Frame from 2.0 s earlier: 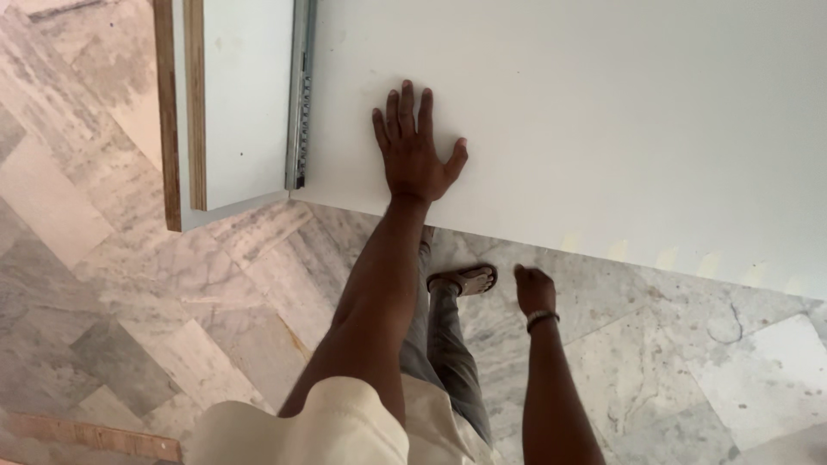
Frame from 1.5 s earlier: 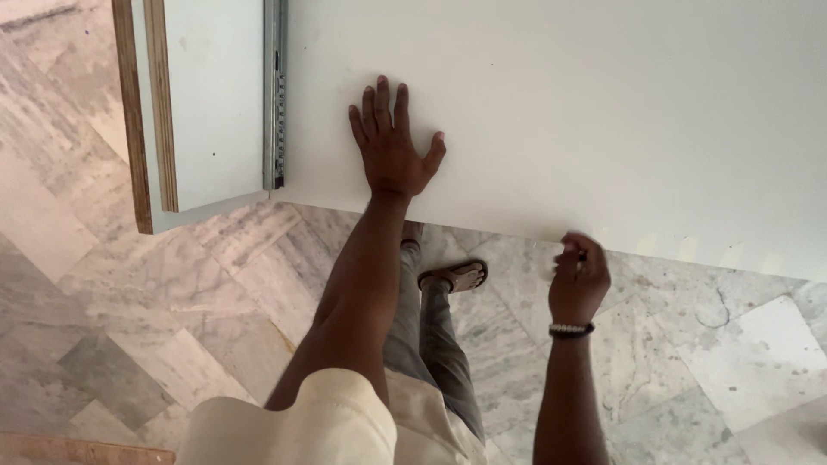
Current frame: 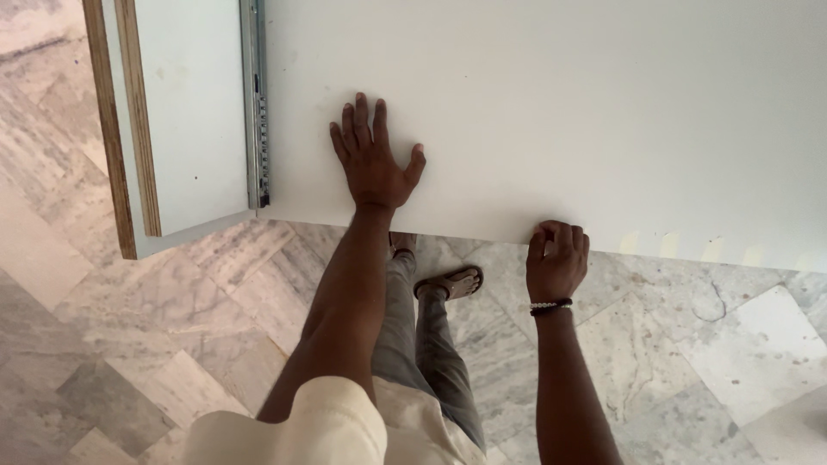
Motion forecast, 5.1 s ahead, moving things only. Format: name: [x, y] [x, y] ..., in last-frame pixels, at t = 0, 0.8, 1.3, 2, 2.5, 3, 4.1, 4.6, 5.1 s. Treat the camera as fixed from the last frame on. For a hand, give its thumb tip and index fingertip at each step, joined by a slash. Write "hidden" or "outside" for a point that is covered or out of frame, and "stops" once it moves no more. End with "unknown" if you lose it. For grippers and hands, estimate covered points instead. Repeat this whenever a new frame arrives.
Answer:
left hand: [417, 148]/[377, 103] [418, 145]/[379, 100] [416, 148]/[377, 102] [418, 148]/[380, 103] [417, 148]/[379, 102] [416, 144]/[382, 96] [530, 157]/[467, 142] stops
right hand: [542, 230]/[542, 230] [532, 231]/[539, 228] [551, 284]/[563, 295] [590, 236]/[590, 234] [588, 233]/[589, 233] [543, 267]/[551, 264] [641, 238]/[643, 236] [644, 245]/[646, 240] [639, 239]/[644, 240]

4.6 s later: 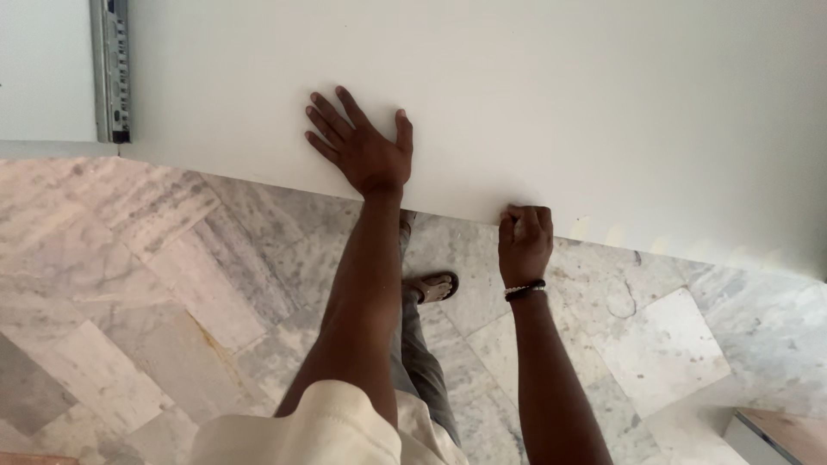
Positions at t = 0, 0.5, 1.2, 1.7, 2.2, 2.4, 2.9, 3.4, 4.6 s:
masking tape strip: [541, 220] [541, 220] [541, 220] [541, 220] [541, 220] [541, 220] [541, 220] [547, 219] [527, 243]
right hand: [511, 216]/[512, 211] [511, 212]/[516, 213] [509, 206]/[512, 208] [500, 235]/[503, 237] [492, 234]/[493, 236] [489, 224]/[491, 234] [544, 253]/[547, 255] [553, 213]/[551, 211] [527, 256]/[527, 257]

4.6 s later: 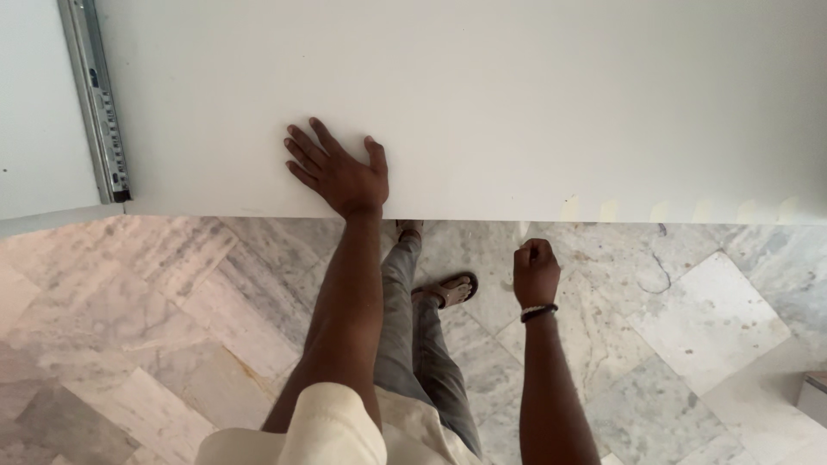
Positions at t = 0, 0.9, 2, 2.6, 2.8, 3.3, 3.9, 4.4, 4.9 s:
masking tape strip: [571, 209] [571, 209] [571, 209] [574, 212] [573, 211] [580, 210] [573, 227] hidden hidden
left hand: [367, 139]/[308, 120] [368, 141]/[307, 122] [367, 137]/[309, 117] [365, 139]/[309, 119] [367, 140]/[310, 119] [401, 136]/[342, 137] [443, 141]/[381, 141] stops
right hand: [523, 246]/[524, 247] [525, 291]/[521, 306] [573, 205]/[581, 197] [575, 206]/[579, 201] [576, 208]/[577, 203] [581, 202]/[581, 202] [572, 236]/[575, 237] [551, 229]/[563, 232] [559, 271]/[572, 275]

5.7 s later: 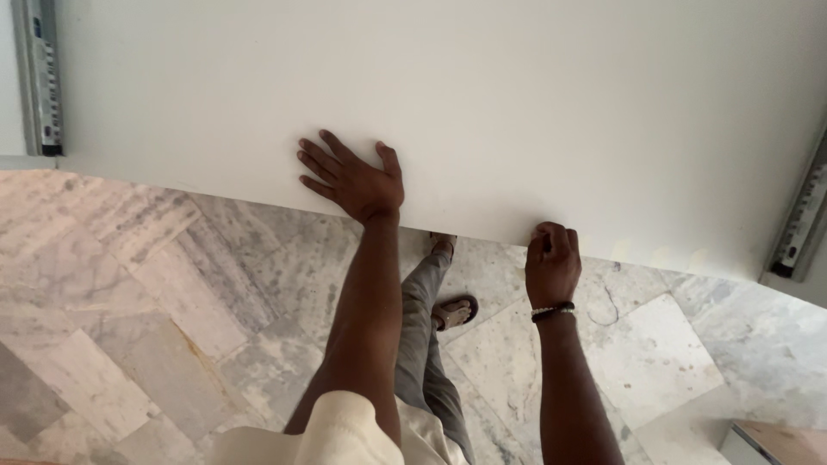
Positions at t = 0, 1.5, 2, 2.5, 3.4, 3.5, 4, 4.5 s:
bunch of peeled masking tape: hidden [510, 282] [575, 282] hidden hidden hidden hidden hidden
masking tape strip: [622, 249] [622, 249] [622, 249] [608, 249] [585, 248] [584, 248] [580, 249] hidden
right hand: [540, 236]/[538, 231] [496, 273]/[501, 280] [573, 281]/[570, 274] [586, 243]/[587, 241] [587, 248]/[587, 247] [588, 249]/[590, 247] [584, 246]/[587, 249] [541, 282]/[550, 260]

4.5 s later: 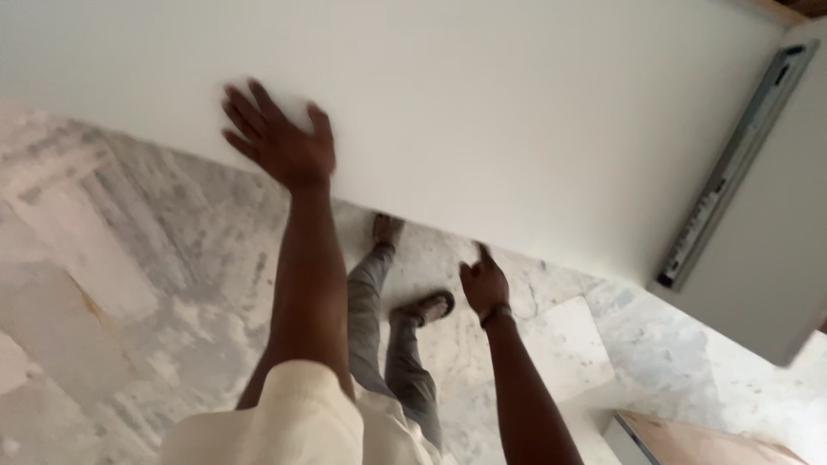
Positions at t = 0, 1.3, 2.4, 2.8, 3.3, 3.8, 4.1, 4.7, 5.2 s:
bunch of peeled masking tape: hidden hidden [511, 287] [510, 299] [490, 299] [524, 320] [589, 258] [587, 263] [565, 278]
left hand: [312, 104]/[249, 84] [403, 140]/[337, 138] [406, 140]/[341, 137] stops
right hand: [464, 268]/[476, 249] [548, 250]/[552, 243] [504, 283]/[504, 283] [530, 270]/[514, 259] [496, 282]/[500, 272] [546, 293]/[533, 294] [591, 258]/[593, 248] [583, 260]/[583, 259] [581, 255]/[582, 256]

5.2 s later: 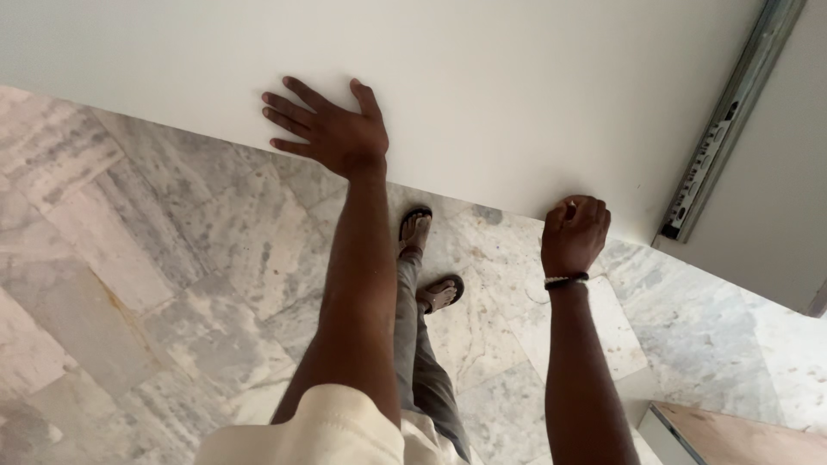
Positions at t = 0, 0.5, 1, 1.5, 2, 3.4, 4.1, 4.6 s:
bunch of peeled masking tape: [548, 234] [530, 252] [522, 263] [632, 295] outside outside [807, 170] [813, 164]
masking tape strip: [600, 219] [600, 219] [600, 219] hidden hidden hidden [613, 237] [585, 249]
left hand: [354, 82]/[282, 82] [353, 78]/[281, 78] [354, 77]/[281, 75] [354, 93]/[289, 91] [536, 207]/[474, 144] [597, 238]/[603, 203] [602, 229]/[603, 213] [578, 263]/[567, 258]
right hand: [565, 207]/[567, 208] [549, 239]/[544, 235] [543, 231]/[540, 232] [641, 245]/[626, 273] outside outside outside outside

